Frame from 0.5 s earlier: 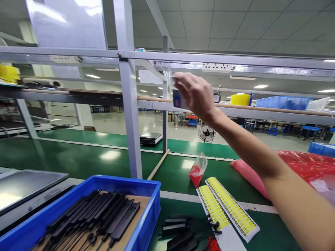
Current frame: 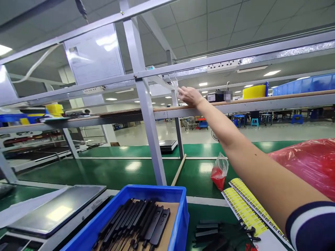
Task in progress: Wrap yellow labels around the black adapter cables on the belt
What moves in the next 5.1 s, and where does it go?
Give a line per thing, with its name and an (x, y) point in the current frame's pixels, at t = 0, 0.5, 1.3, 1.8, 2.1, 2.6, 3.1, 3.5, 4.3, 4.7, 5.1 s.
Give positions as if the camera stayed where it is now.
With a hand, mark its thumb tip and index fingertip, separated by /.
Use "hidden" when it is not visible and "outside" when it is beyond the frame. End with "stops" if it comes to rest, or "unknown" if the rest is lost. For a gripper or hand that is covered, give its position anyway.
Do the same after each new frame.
right hand: (181, 97)/(178, 100) (250, 222)/(240, 217) (272, 231)/(271, 228) (268, 236)/(260, 229) outside outside outside outside outside outside outside

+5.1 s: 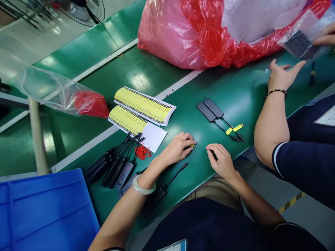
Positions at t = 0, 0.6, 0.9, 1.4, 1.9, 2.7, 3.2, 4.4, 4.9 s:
yellow label strip: (193, 146) hidden hidden hidden hidden (180, 166) (194, 165) (170, 138) (155, 152)
black adapter with cable: (155, 201) (155, 201) (155, 201) (155, 201) (155, 201) hidden hidden (189, 195) (183, 196)
left hand: (193, 148)/(198, 145) (194, 150)/(198, 148) (195, 150)/(196, 149) (198, 145)/(195, 147) (188, 144)/(187, 147) (163, 175)/(166, 181) (154, 198)/(141, 186) (164, 227)/(176, 215) (156, 207)/(164, 206)
right hand: (210, 151)/(205, 151) (204, 149)/(199, 149) (204, 150)/(199, 149) (204, 150)/(200, 149) (186, 149)/(186, 144) (200, 155)/(197, 145) (200, 171)/(197, 174) (160, 167)/(165, 141) (146, 204)/(155, 155)

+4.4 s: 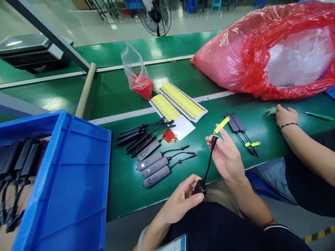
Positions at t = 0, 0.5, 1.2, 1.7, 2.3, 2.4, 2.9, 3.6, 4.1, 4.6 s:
yellow label strip: (222, 125) (208, 131) (213, 130) (214, 130) (196, 166) (191, 170) (188, 168) (187, 175) (193, 172) (192, 173)
black adapter with cable: (200, 188) (195, 188) (195, 182) (196, 181) (189, 191) (190, 192) (192, 193) (188, 183) (192, 179) (190, 180)
left hand: (202, 190)/(206, 189) (198, 173)/(203, 175) (196, 175)/(201, 178) (198, 175)/(200, 178) (190, 173)/(190, 170) (192, 173)/(191, 172) (195, 177)/(193, 175) (190, 179)/(193, 174) (187, 182)/(186, 179) (183, 175)/(184, 177)
right hand: (213, 141)/(213, 127) (202, 162)/(204, 134) (199, 167)/(204, 134) (197, 162)/(207, 133) (204, 166)/(201, 171) (200, 171)/(198, 179) (194, 169)/(197, 178) (198, 169)/(199, 162) (200, 169)/(200, 172) (199, 171)/(200, 173)

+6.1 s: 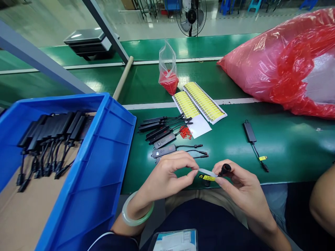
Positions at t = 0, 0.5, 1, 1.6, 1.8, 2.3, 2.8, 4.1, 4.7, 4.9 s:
left hand: (197, 172)/(201, 174) (197, 173)/(199, 180) (196, 173)/(198, 179) (201, 174)/(202, 177) (198, 172)/(202, 177) (198, 173)/(202, 180) (198, 179)/(205, 181) (200, 174)/(203, 179) (197, 175)/(199, 174) (200, 174)/(201, 179)

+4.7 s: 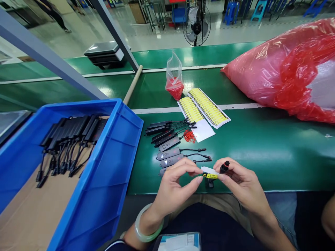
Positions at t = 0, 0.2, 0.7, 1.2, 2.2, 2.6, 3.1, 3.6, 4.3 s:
partly used yellow label sheet: (196, 119) (196, 119) (196, 119) (196, 119) (196, 119) (196, 119) (196, 119) (205, 126) (209, 134)
yellow label strip: (210, 174) (212, 175) (211, 176) (208, 175) (209, 173) (215, 181) hidden hidden (272, 156)
black adapter with cable: (210, 183) (210, 183) (212, 183) (209, 182) (209, 180) (210, 190) (272, 136) (274, 133) (274, 133)
left hand: (201, 177)/(203, 177) (204, 176)/(205, 181) (201, 174)/(201, 180) (200, 174)/(200, 180) (194, 170)/(190, 169) (201, 169)/(201, 179) (200, 152)/(198, 159) (231, 162)/(223, 144) (230, 173)/(227, 152)
right hand: (218, 173)/(217, 175) (218, 175)/(218, 177) (218, 178)/(217, 179) (216, 179)/(216, 180) (219, 179)/(228, 166) (225, 182)/(233, 171) (274, 150)/(265, 155) (243, 144)/(239, 144) (221, 143)/(216, 139)

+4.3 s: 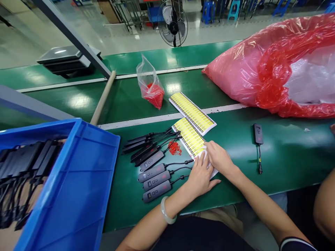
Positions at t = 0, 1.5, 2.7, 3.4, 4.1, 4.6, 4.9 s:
yellow label strip: hidden (239, 156) (208, 154) (202, 155) (214, 157) (185, 188) (186, 185)
black adapter with cable: (157, 192) (170, 187) (197, 213) (194, 209) (182, 214) (188, 231) (189, 229)
left hand: (221, 183)/(216, 160) (178, 183)/(180, 186) (197, 196)/(201, 199) (194, 197)/(197, 203) (183, 188)/(187, 188) (192, 195)/(193, 186) (192, 196)/(193, 190)
right hand: (209, 151)/(203, 147) (231, 166)/(230, 161) (204, 187)/(207, 157) (196, 198)/(204, 159) (221, 175)/(221, 165) (190, 192)/(196, 187) (190, 188)/(196, 185)

